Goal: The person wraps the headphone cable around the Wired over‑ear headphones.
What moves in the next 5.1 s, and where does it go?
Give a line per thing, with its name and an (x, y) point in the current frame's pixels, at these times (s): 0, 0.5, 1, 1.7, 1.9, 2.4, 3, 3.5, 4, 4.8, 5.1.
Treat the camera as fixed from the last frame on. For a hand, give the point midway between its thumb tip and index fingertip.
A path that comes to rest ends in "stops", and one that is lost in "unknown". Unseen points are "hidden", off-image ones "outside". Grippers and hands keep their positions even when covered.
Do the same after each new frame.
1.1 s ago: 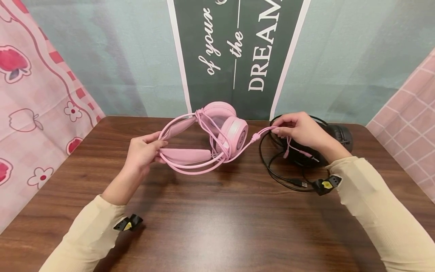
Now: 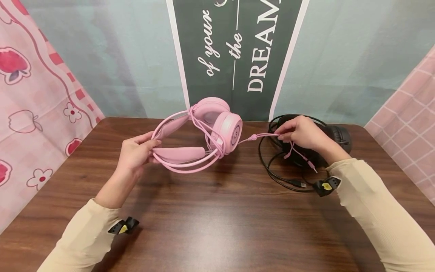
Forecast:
pink wired over-ear headphones: (199, 134) (197, 130) (203, 131) (211, 139) (213, 142) (219, 151) (225, 163) (229, 162) (236, 167) (228, 157) (214, 149)
left hand: (162, 137) (163, 135) (170, 135) (176, 138) (178, 139) (182, 143) (189, 150) (193, 150) (201, 152) (193, 149) (181, 144)
right hand: (283, 137) (271, 155) (263, 159) (257, 137) (256, 134) (256, 132) (261, 129) (258, 127) (253, 131) (264, 125) (271, 125)

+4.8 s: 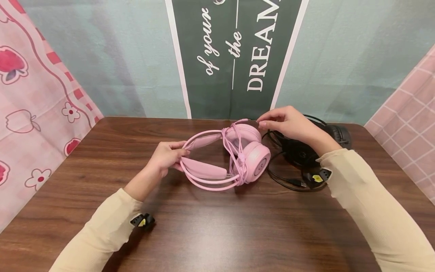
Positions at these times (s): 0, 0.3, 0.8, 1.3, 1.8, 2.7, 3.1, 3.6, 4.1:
pink wired over-ear headphones: (228, 156) (214, 149) (198, 138) (193, 135) stops
left hand: (192, 149) (181, 144) (167, 137) (162, 133) (160, 135) (158, 119) (170, 110) (217, 138) (228, 155)
right hand: (264, 124) (271, 124) (269, 136) (269, 145) (272, 145) (294, 131) (335, 118) (358, 125) (349, 130)

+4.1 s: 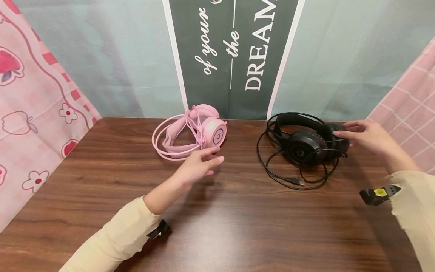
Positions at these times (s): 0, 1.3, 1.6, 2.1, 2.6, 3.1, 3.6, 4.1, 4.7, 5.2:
black wired over-ear headphones: (307, 140) (289, 153) (278, 159) (264, 165) stops
left hand: (226, 154) (222, 158) (223, 157) (224, 156) (225, 154) (228, 156) (233, 150) (235, 147) (231, 152) (231, 159)
right hand: (347, 128) (325, 136) (311, 140) (293, 140) (294, 139) (304, 135) (311, 134) (313, 135) (314, 136) (316, 137)

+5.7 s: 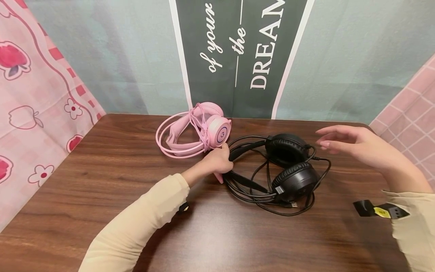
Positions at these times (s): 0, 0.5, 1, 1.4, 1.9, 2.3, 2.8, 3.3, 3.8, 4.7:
black wired over-ear headphones: (272, 167) (273, 169) (270, 165) (265, 148) (249, 132) (234, 123) (221, 121) (214, 115) (221, 122) (247, 147)
left hand: (232, 159) (230, 165) (229, 163) (223, 149) (205, 139) (190, 132) (178, 129) (171, 130) (178, 129) (200, 137)
right hand: (326, 139) (330, 139) (332, 138) (333, 136) (331, 136) (312, 157) (315, 177) (334, 151) (328, 143) (320, 108)

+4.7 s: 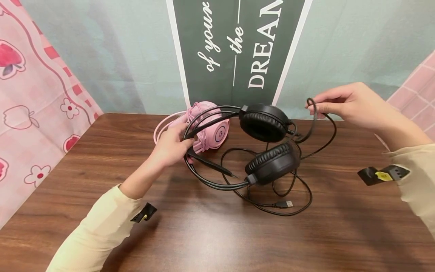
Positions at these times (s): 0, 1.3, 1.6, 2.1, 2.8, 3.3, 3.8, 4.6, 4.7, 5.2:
black wired over-ear headphones: (245, 147) (260, 168) (257, 166) (247, 149) (230, 127) (218, 119) (202, 108) (196, 109) stops
left hand: (198, 137) (214, 138) (210, 134) (200, 131) (180, 123) (170, 121) (157, 119) (153, 122) stops
right hand: (317, 108) (281, 118) (284, 121) (301, 120) (319, 118) (329, 123) (339, 117) (341, 123) (341, 125) (334, 129)

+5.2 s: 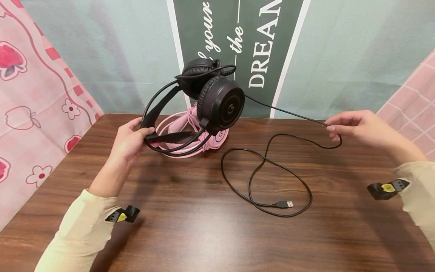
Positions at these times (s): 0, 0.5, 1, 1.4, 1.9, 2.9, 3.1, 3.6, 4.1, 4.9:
black wired over-ear headphones: (195, 107) (196, 100) (196, 97) (200, 97) (214, 104) (230, 122) (232, 125) (235, 133) (234, 136) (235, 140)
left hand: (155, 124) (161, 126) (161, 123) (163, 120) (172, 120) (187, 125) (188, 126) (191, 127) (188, 128) (189, 131)
right hand: (334, 128) (322, 142) (306, 161) (300, 167) (284, 149) (280, 129) (283, 124) (292, 114) (295, 114) (303, 116)

